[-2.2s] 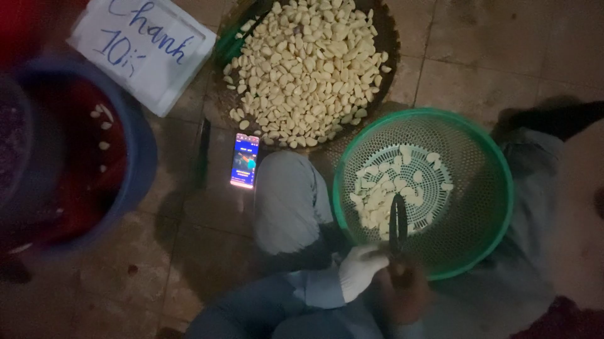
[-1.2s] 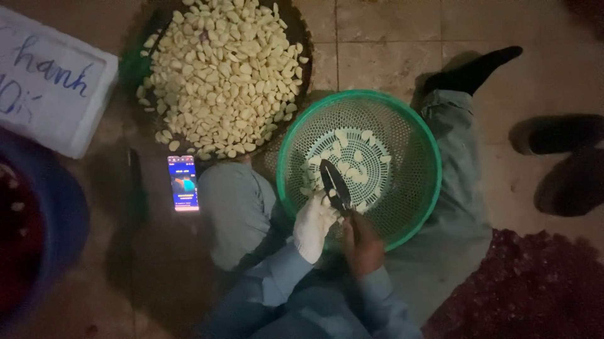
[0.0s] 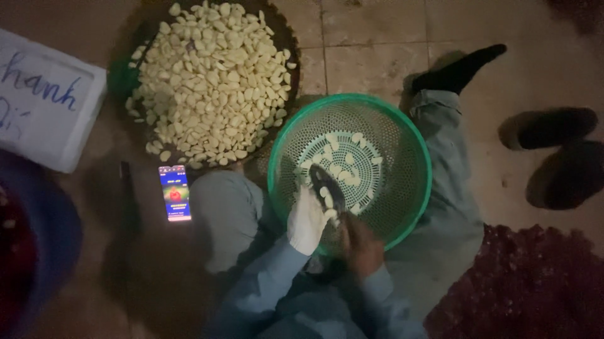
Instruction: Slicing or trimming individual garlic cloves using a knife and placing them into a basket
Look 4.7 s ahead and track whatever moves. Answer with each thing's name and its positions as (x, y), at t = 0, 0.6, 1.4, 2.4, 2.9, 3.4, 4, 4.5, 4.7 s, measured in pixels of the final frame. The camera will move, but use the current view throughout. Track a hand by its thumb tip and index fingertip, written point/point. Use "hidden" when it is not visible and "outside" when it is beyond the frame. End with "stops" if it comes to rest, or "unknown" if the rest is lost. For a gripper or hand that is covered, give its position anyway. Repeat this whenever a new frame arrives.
slicing knife with dark slotted blade: (329, 193) (332, 192) (337, 195) (360, 188) (361, 184) (370, 186) (361, 218) (362, 196) (357, 196)
peeled garlic clove: hidden hidden hidden hidden hidden (232, 137) (337, 237) (335, 227) (334, 223)
left hand: (301, 186)/(326, 177) (300, 178)/(321, 177) (314, 185)/(324, 188) (324, 193)/(322, 185) (221, 156)/(230, 136) (235, 137)/(235, 126) (334, 238)/(336, 229) (338, 240)/(348, 240) (337, 232)/(342, 222)
right hand: (342, 229)/(347, 212) (344, 225)/(349, 214) (352, 232)/(353, 213) (381, 224)/(379, 206) (377, 218)/(380, 205) (380, 220)/(383, 217) (345, 238)/(359, 219) (349, 242)/(362, 225) (356, 236)/(360, 222)

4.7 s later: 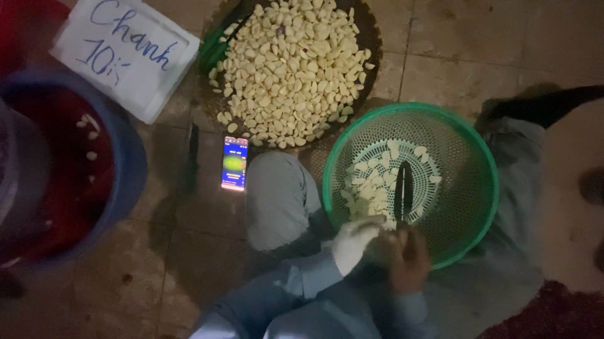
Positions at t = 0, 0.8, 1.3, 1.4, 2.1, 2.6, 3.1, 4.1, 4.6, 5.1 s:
slicing knife with dark slotted blade: (404, 198) (380, 196) (382, 194) (381, 192) (379, 198) (385, 193) (386, 193) (403, 196) (401, 194) (401, 199)
peeled garlic clove: (373, 220) (372, 206) (374, 201) (371, 200) (378, 203) (383, 202) (383, 200) hidden hidden hidden
left hand: (374, 229)/(381, 220) (362, 201)/(362, 205) (371, 179)/(366, 192) (366, 180)/(358, 196) (367, 175)/(382, 189) (372, 180)/(374, 175) (359, 173)/(387, 173) (333, 169)/(335, 171) (298, 105)/(294, 106) (369, 190)/(374, 174)
right hand: (394, 238)/(400, 225) (383, 229)/(388, 219) (386, 228)/(391, 217) (384, 226)/(392, 217) (388, 240)/(396, 224) (389, 226)/(397, 217) (389, 225)/(400, 215) (408, 233)/(410, 223) (408, 233)/(413, 220) (405, 242)/(414, 228)

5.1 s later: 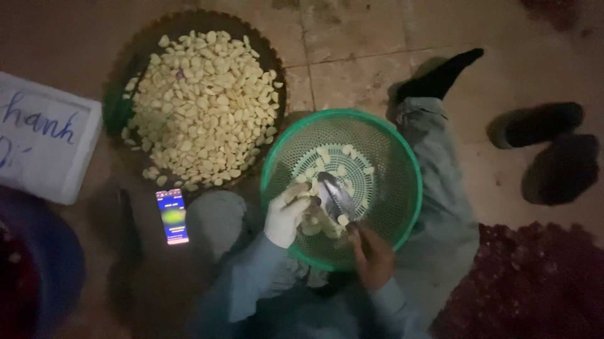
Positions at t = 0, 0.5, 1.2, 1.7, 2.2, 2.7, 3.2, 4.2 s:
slicing knife with dark slotted blade: (337, 201) (317, 213) (321, 204) (318, 209) (322, 204) (332, 186) (342, 197) (350, 190)
peeled garlic clove: (312, 195) (314, 201) (315, 208) (311, 217) (317, 207) (329, 197) hidden hidden
left hand: (304, 202)/(305, 185) (292, 198)/(311, 194) (303, 190)/(309, 194) (313, 215)/(301, 190) (296, 176)/(310, 183) (294, 197)/(320, 196) (343, 220)/(341, 189) (211, 137)/(210, 131)
right hand: (351, 240)/(356, 223) (337, 245)/(341, 228) (334, 237)/(340, 221) (337, 243)/(338, 232) (336, 238)/(343, 225) (342, 216)/(352, 206) (358, 232)/(358, 211) (364, 218)/(365, 216)

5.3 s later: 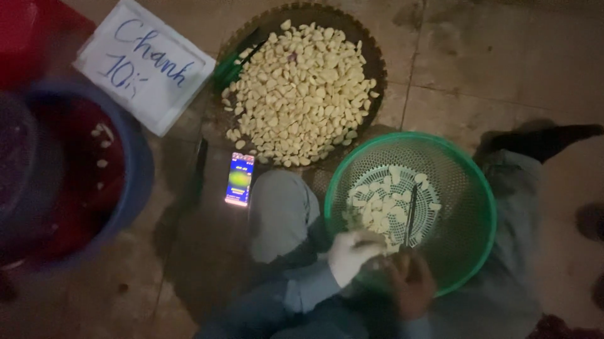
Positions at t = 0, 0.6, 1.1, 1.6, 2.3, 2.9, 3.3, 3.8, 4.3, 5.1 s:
slicing knife with dark slotted blade: (411, 219) (407, 238) (407, 242) (414, 257) (394, 251) (394, 233) (376, 242) (371, 236) (385, 221) (388, 221)
peeled garlic clove: (387, 250) (378, 282) (377, 287) (378, 299) hidden hidden hidden (362, 238) (372, 230) (376, 232)
left hand: (379, 250)/(380, 241) (374, 277)/(378, 270) (374, 290)/(376, 281) (371, 298)/(374, 290) (369, 291)/(372, 279) (366, 257)/(375, 250) (349, 216)/(373, 223) (352, 216)/(365, 218) (365, 212)/(369, 215) (361, 214)/(384, 213)
right hand: (389, 264)/(403, 252) (390, 280)/(392, 280) (396, 286)/(398, 283) (406, 300)/(400, 291) (382, 292)/(389, 289) (388, 278)/(390, 272) (380, 287)/(382, 263) (378, 275)/(383, 261) (385, 257)/(394, 243) (392, 260)/(401, 244)

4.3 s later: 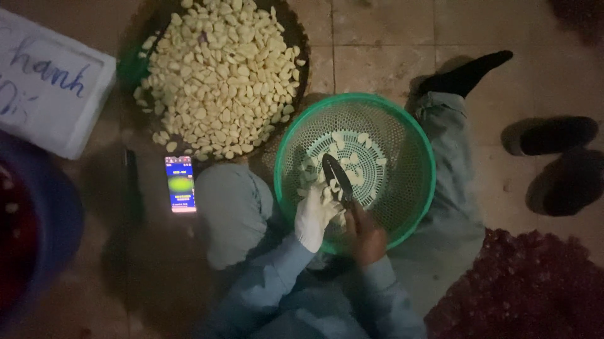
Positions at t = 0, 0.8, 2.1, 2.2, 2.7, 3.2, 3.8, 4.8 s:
slicing knife with dark slotted blade: (339, 184) (341, 183) (331, 184) (330, 183) (336, 175) (337, 182) (335, 199) (332, 200)
peeled garlic clove: (327, 195) (332, 197) (326, 194) (325, 194) (330, 189) (332, 194) (333, 210) (328, 210)
left hand: (315, 180)/(323, 182) (314, 183)/(336, 177) (323, 181)/(324, 183) (325, 177)/(325, 181) (325, 185)/(332, 192) (306, 172)/(334, 171) (300, 175)/(339, 171) (314, 192)/(330, 185)
right hand: (346, 218)/(351, 202) (352, 219)/(358, 202) (341, 220)/(347, 203) (340, 219)/(348, 204) (343, 211)/(351, 198) (346, 217)/(352, 201) (351, 241)/(354, 223) (348, 240)/(353, 218)

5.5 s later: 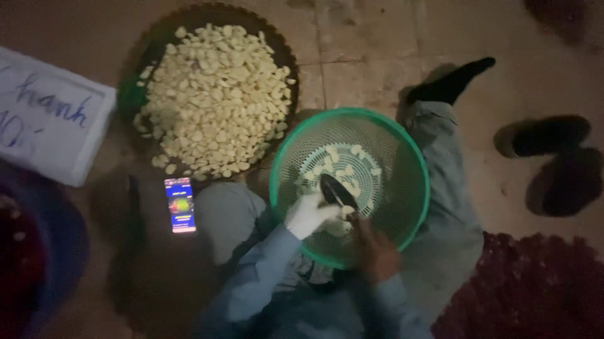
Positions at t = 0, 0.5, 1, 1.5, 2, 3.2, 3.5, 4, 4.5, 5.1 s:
slicing knife with dark slotted blade: (341, 197) (345, 195) (346, 201) (353, 204) (351, 197) hidden hidden (373, 188) (329, 217) (316, 202)
peeled garlic clove: hidden hidden hidden hidden hidden (329, 246) (328, 246) (335, 234) (305, 220) (309, 206)
left hand: (334, 210)/(328, 210) (341, 221)/(335, 210) (346, 221)/(338, 201) (271, 139)/(275, 129) (269, 135)/(266, 135) (325, 247)/(324, 240) (323, 250)/(326, 243) (330, 241)/(336, 230) (287, 200)/(315, 199) (306, 203)/(312, 200)
right hand: (354, 239)/(356, 220) (363, 232)/(366, 219) (364, 238)/(366, 221) (364, 238)/(368, 223) (360, 231)/(363, 216) (355, 236)/(363, 237) (351, 240)/(359, 244) (355, 235)/(361, 235) (344, 250)/(341, 241) (329, 233)/(328, 228)

